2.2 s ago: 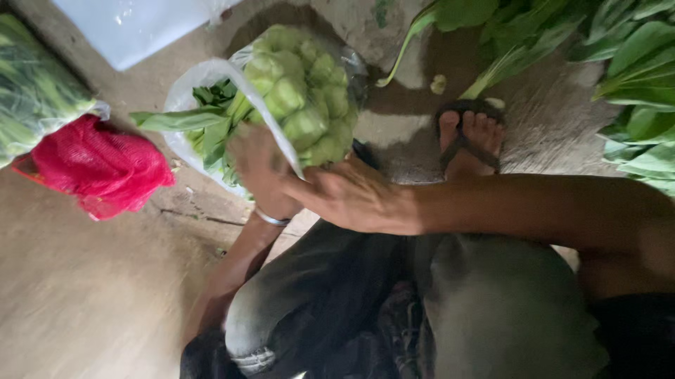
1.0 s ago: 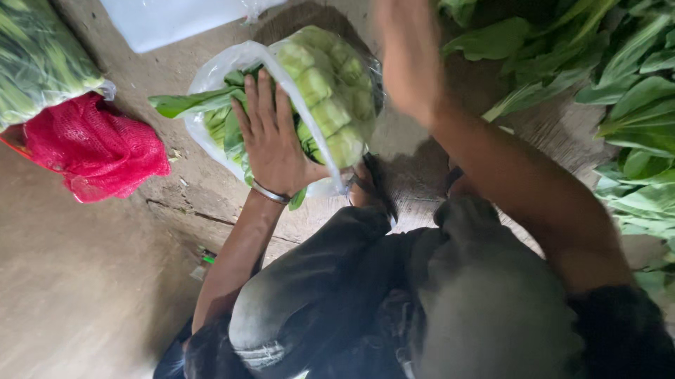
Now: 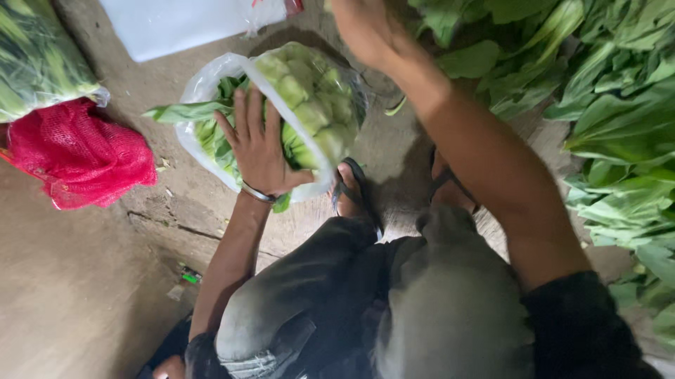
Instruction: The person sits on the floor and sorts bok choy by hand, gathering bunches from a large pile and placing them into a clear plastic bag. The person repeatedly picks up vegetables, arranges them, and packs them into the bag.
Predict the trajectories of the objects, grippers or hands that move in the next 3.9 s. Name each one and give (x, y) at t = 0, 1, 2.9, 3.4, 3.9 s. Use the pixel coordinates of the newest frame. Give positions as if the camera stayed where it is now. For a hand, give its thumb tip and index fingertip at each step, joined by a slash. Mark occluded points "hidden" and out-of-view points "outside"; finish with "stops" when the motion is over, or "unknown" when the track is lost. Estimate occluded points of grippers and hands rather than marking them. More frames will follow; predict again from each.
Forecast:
clear plastic bag of bok choy: (272, 121) (283, 115) (235, 150) (266, 139) (277, 120)
left hand: (317, 171)/(268, 94) (277, 130)/(282, 95) (201, 82)/(175, 64) unknown
right hand: outside (275, 151)/(252, 116) unknown

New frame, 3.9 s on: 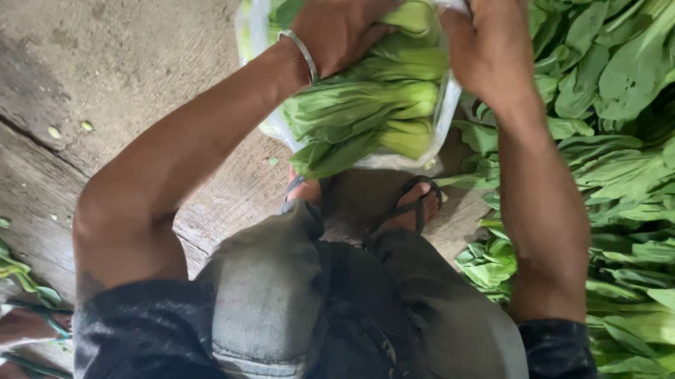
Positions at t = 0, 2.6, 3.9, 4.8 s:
clear plastic bag of bok choy: (353, 84) (363, 85) (329, 81) (316, 78)
left hand: (388, 29)/(399, 3) (258, 72)/(229, 60) (391, 181)/(413, 126) (261, 176)/(257, 166)
right hand: (448, 20)/outside (341, 128)/(329, 56) (396, 183)/(382, 192) (363, 195)/(362, 202)

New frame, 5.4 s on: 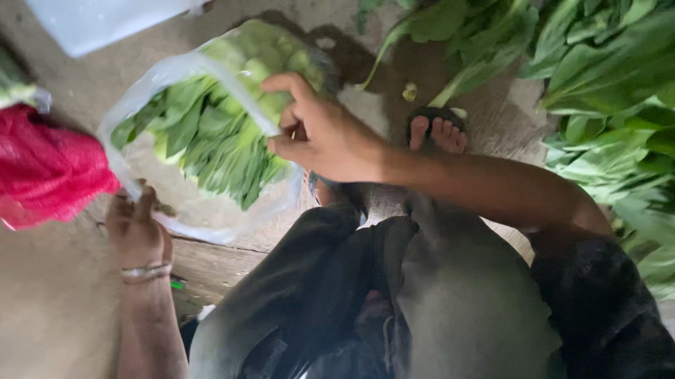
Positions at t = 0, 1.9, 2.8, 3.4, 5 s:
clear plastic bag of bok choy: (216, 126) (174, 143) stops
bunch of bok choy: hidden outside outside outside (281, 12)
left hand: (149, 189)/(143, 183) (272, 25)/outside (284, 7)/outside outside (330, 53)/outside
right hand: (273, 144)/(274, 87) outside outside outside outside

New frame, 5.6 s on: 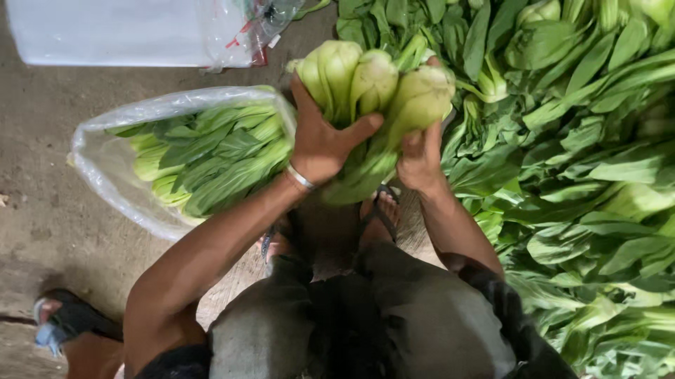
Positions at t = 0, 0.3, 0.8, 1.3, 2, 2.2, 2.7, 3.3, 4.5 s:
clear plastic bag of bok choy: (190, 158) (190, 158) (190, 158) (201, 154) (213, 150) (211, 143) (202, 135) (204, 131) (189, 143)
bunch of bok choy: (371, 100) (385, 87) (368, 24) (241, 40) (197, 114) (197, 113) (164, 137) hidden (198, 96)
left hand: (380, 123)/(324, 64) (387, 119)/(306, 81) (398, 129)/(272, 65) unknown
right hand: (411, 137)/(438, 81) (402, 139)/(455, 72) (405, 71)/outside (279, 83)/outside (246, 149)/(134, 77) (246, 148)/(126, 77) (176, 158)/(106, 116) (197, 124)/(171, 100) (242, 153)/(248, 153)

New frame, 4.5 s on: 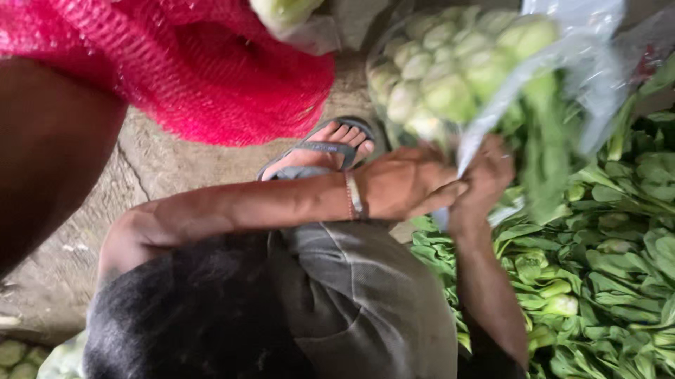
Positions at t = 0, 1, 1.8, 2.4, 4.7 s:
clear plastic bag of bok choy: (490, 100) (466, 128) (444, 108) (411, 79) (481, 137)
bunch of bok choy: (533, 95) (485, 129) hidden hidden hidden
left hand: (453, 196)/(450, 186) (460, 32)/(484, 8) (434, 163)/(493, 126) (409, 130)/(455, 87) (506, 212)/(562, 176)
right hand: (461, 138)/(455, 139) (401, 105)/(482, 59) (466, 175)/(466, 177) (489, 182)/(489, 192) (515, 182)/(525, 193)

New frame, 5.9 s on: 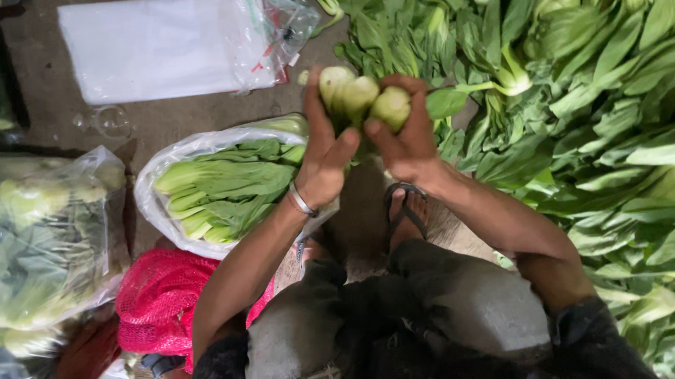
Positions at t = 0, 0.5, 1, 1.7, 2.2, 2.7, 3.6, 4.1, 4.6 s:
bunch of bok choy: (359, 103) (319, 110) (321, 105) (356, 109) (320, 121) (329, 120) (332, 101) (331, 126) (316, 148)
left hand: (371, 143)/(309, 74) (355, 130)/(290, 71) (362, 131)/(287, 72) (374, 125)/(306, 81) (346, 158)/(335, 127) (362, 169)/(299, 70) (349, 100)/(281, 53) (366, 199)/(298, 64) (356, 215)/(299, 96)
right hand: (374, 124)/(389, 82) (422, 31)/(422, 22) (423, 41)/(454, 9) (375, 155)/(373, 92) outside outside (367, 140)/(366, 102) (372, 183)/(354, 119) (340, 239)/(333, 145)

